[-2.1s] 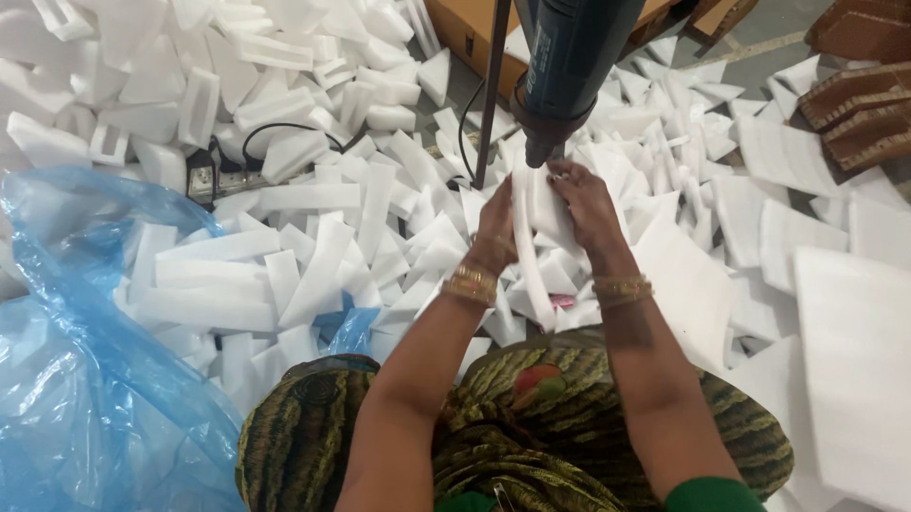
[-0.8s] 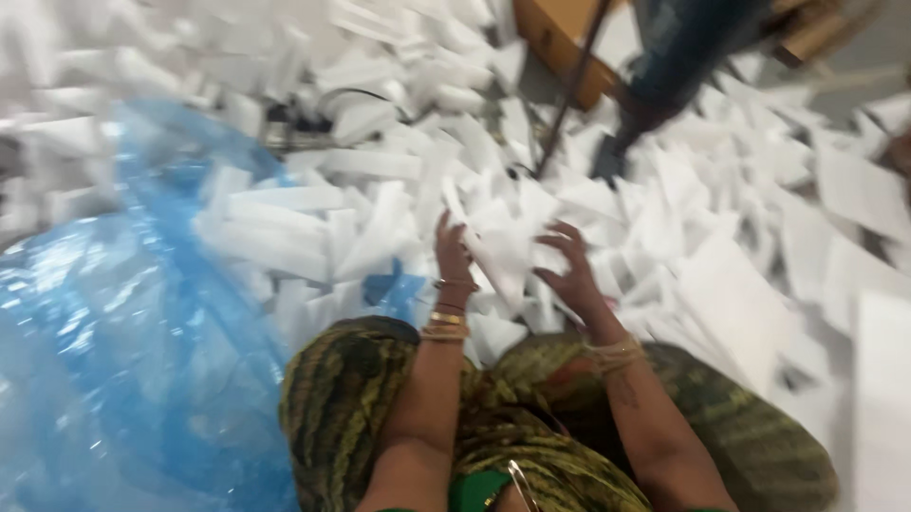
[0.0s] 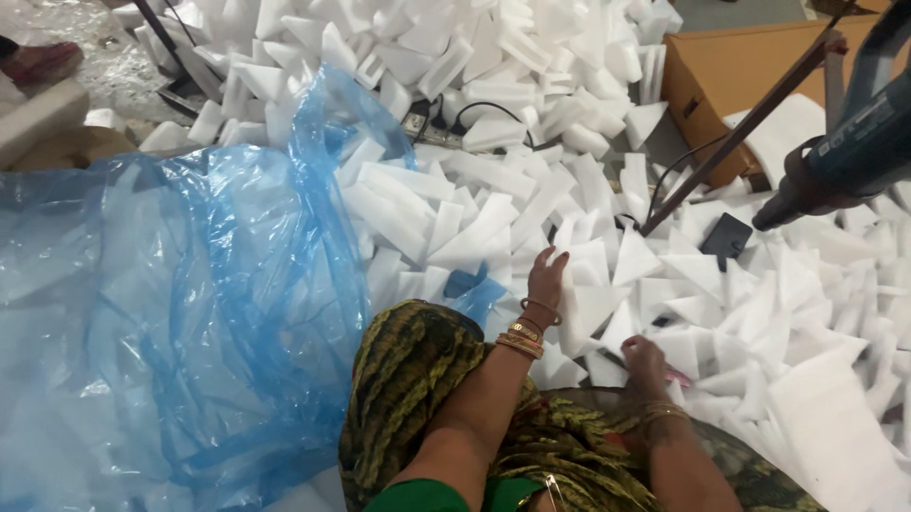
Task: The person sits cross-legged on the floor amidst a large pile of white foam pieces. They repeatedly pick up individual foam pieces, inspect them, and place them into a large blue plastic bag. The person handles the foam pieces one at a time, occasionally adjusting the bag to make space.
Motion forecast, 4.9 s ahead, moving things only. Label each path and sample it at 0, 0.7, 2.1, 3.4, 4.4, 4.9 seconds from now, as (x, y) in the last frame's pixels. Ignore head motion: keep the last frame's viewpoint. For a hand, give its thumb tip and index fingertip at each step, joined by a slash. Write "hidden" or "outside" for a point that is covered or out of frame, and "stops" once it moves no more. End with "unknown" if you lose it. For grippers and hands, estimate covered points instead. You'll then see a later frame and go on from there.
white foam strip with attached triangle: (578, 296) (576, 314) (604, 351) (686, 303) (638, 363) (618, 342)
white foam triangle: hidden (687, 281) (651, 324) (729, 275) (677, 323) (663, 303)
left hand: (564, 256)/(556, 247) (570, 267)/(569, 238) (618, 300)/(625, 277) (705, 228)/(716, 228) (648, 338)/(647, 286) (634, 303)/(641, 277)
right hand: (619, 340)/(622, 338) (691, 319)/(698, 295) (669, 328)/(678, 315) (749, 260)/(747, 242) (682, 313)/(684, 289) (662, 332)/(677, 301)

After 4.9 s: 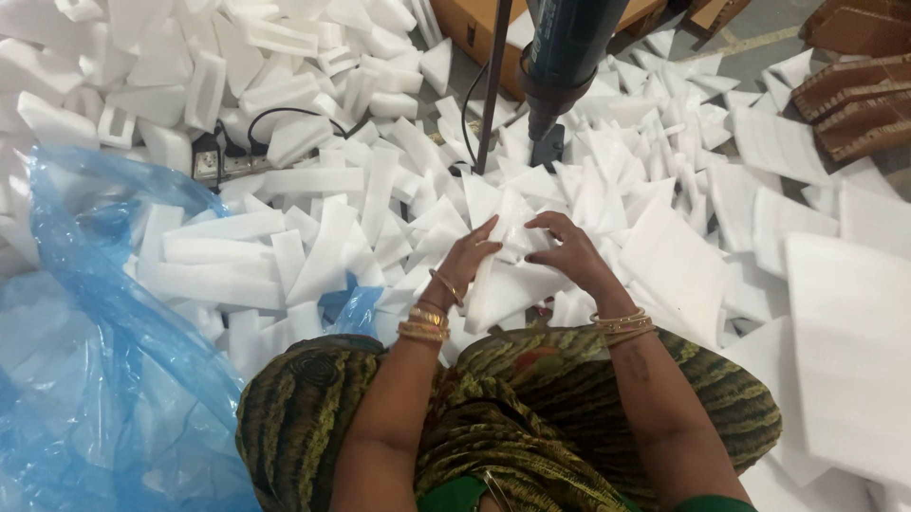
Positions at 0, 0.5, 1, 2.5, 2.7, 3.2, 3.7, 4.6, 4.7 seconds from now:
white foam strip with attached triangle: (500, 286) (513, 207) (509, 285) (503, 275) (500, 276) (507, 280) (512, 287) (506, 188) (510, 198)
white foam triangle: (521, 235) (539, 178) (518, 229) (522, 235) (520, 235) (523, 250) (530, 262) (528, 167) (534, 179)
left hand: (498, 245)/(497, 218) (506, 175)/(516, 151) (505, 262)/(495, 218) (483, 272)/(463, 234) (483, 273)/(459, 239) (498, 282)/(491, 242) (505, 290)/(498, 246) (501, 172)/(497, 129) (507, 184)/(500, 141)
right hand: (527, 261)/(528, 228) (540, 190)/(542, 160) (527, 261)/(528, 225) (564, 231)/(576, 206) (558, 228)/(575, 206) (533, 237)/(529, 223) (527, 239)/(517, 229) (539, 115)/(525, 110) (534, 137)/(518, 135)

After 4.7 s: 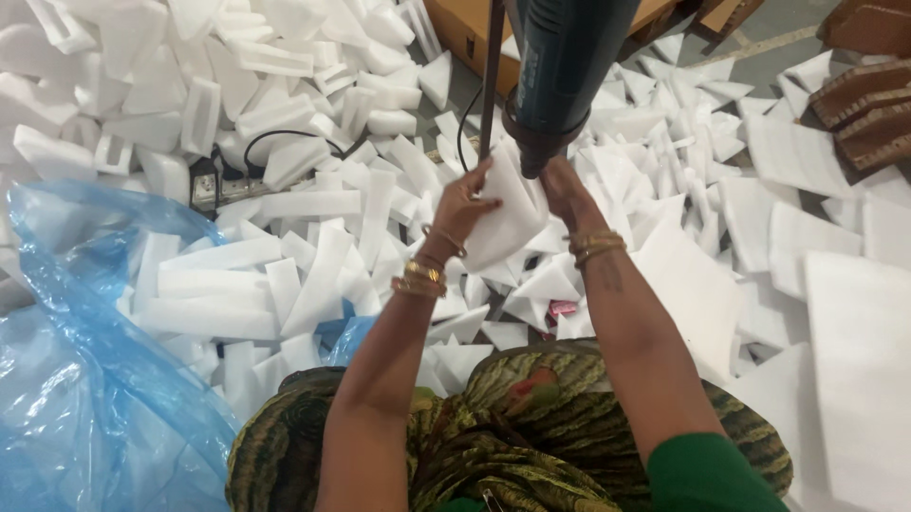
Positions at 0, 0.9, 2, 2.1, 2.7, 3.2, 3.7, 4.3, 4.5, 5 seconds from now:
white foam strip with attached triangle: (504, 216) (505, 320) (470, 280) (469, 277) (495, 288) (502, 300) (511, 241) (510, 212) (515, 252) (503, 302)
white foam triangle: (528, 196) hidden hidden hidden (519, 266) (527, 280) (537, 222) hidden hidden hidden
left hand: (500, 203)/(491, 158) (502, 318)/(495, 270) (459, 275)/(440, 232) (438, 262)/(439, 234) (480, 295)/(474, 247) (494, 302)/(491, 256) (503, 241)/(506, 197) (502, 199)/(500, 158) (509, 250)/(508, 214) (497, 294)/(496, 250)
right hand: (527, 152)/(511, 150) (511, 260)/(491, 243) (495, 289)/(488, 255) (494, 302)/(493, 251) (530, 248)/(516, 236) (527, 253)/(515, 244) (543, 195)/(532, 187) (538, 166)/(524, 157) (535, 209)/(520, 194) (519, 253)/(500, 227)

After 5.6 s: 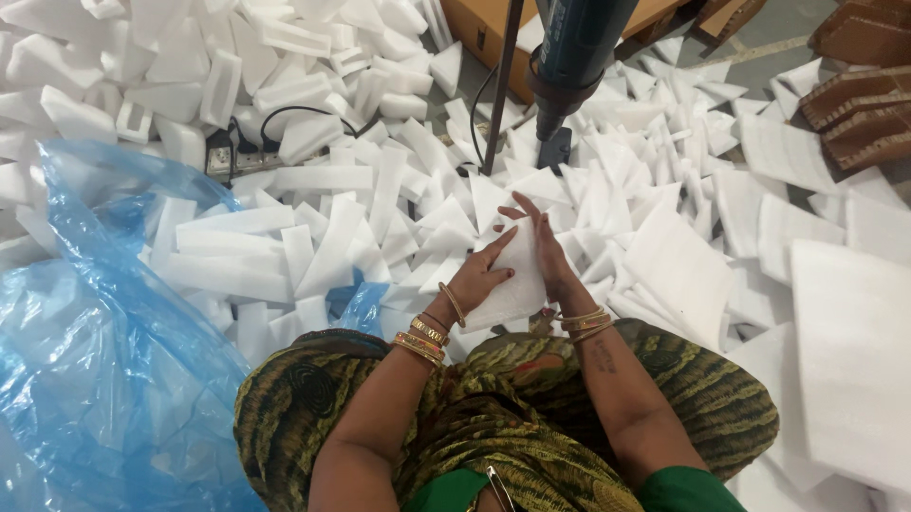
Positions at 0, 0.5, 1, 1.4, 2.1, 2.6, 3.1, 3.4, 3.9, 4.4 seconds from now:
white foam strip with attached triangle: (512, 279) (499, 273) (520, 244) (512, 242) hidden hidden hidden hidden hidden hidden
long white foam strip: hidden hidden hidden hidden hidden (282, 333) (282, 333) (281, 323) (305, 271) (438, 251)
left hand: (511, 276)/(516, 228) (498, 269)/(508, 227) (467, 259)/(474, 218) (462, 255)/(478, 217) (307, 129)/(286, 91) (293, 324)/(279, 305) (322, 363)/(299, 341) (318, 327)/(297, 319) (304, 256)/(283, 239) (441, 214)/(420, 190)
right hand: (546, 212)/(514, 195) (530, 242)/(521, 216) (568, 223)/(562, 196) (563, 220)/(546, 213) (526, 276)/(526, 278) (538, 250)/(538, 250) (527, 250)/(548, 227) (528, 254)/(547, 235) (540, 286)/(547, 271) (548, 239)/(554, 224)

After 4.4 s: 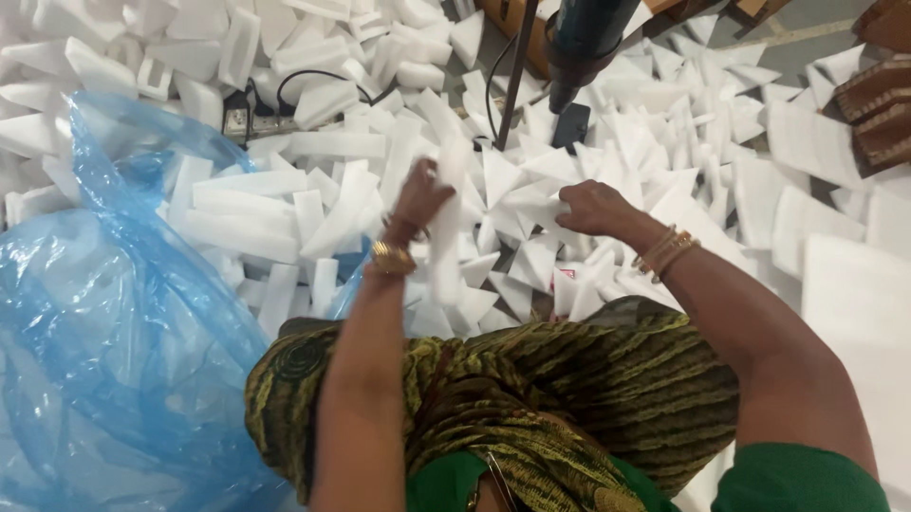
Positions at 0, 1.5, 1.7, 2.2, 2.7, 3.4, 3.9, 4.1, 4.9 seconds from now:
long white foam strip: (448, 225) (520, 260) (528, 254) (536, 181) (537, 247) (498, 226) (490, 236) (501, 231) (502, 237)
white foam triangle: (544, 213) (543, 228) (550, 224) (562, 158) (555, 215) (517, 253) (519, 251) (531, 248) (529, 260)
square white foam sheet: (697, 263) (697, 263) (697, 263) (697, 263) (697, 263) (697, 263) (697, 263) (715, 241) (580, 156)
left hand: (455, 188)/(435, 162) (497, 213)/(500, 192) (506, 206)/(510, 185) (523, 124)/(538, 124) (520, 198)/(517, 174) (486, 204)/(497, 206) (482, 218)/(476, 207) (491, 213)/(495, 199) (497, 218)/(493, 202)
right hand: (562, 221)/(569, 206) (543, 227)/(533, 197) (551, 221)/(540, 192) (562, 138)/(552, 124) (557, 206)/(548, 181) (541, 246)/(532, 233) (602, 264)/(605, 238) (607, 281)/(599, 262) (707, 226)/(719, 226)

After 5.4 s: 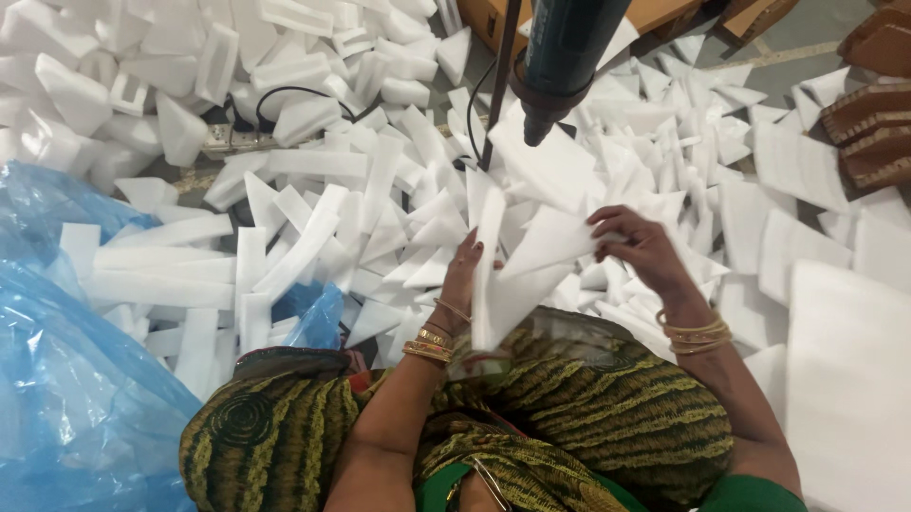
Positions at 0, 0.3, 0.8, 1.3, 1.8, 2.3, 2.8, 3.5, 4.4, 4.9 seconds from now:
long white foam strip: (485, 270) (492, 279) (495, 279) (506, 284) (510, 271) (519, 223) (498, 294) (490, 292) (518, 293) (519, 288)
white foam triangle: (518, 297) (524, 306) (520, 301) (532, 309) (535, 296) (543, 250) (527, 306) hidden (504, 282) (510, 287)
white foam triangle: (549, 240) (534, 249) (543, 247) (540, 257) (539, 243) (553, 204) (532, 251) (528, 277) (523, 236) (534, 259)
left hand: (479, 244)/(482, 227) (497, 254)/(496, 231) (494, 256)/(487, 231) (503, 256)/(503, 231) (508, 237)/(507, 214) (542, 197)/(537, 156) (498, 256)/(492, 228) (500, 258)/(497, 224) (491, 272)/(470, 236) (508, 270)/(501, 232)
right hand: (602, 246)/(598, 238) (569, 251)/(564, 230) (560, 244)/(561, 225) (546, 246)/(539, 225) (550, 234)/(541, 218) (561, 173)/(549, 150) (536, 239)/(527, 213) (554, 220)/(534, 212) (561, 216)/(558, 200) (529, 230)/(514, 224)

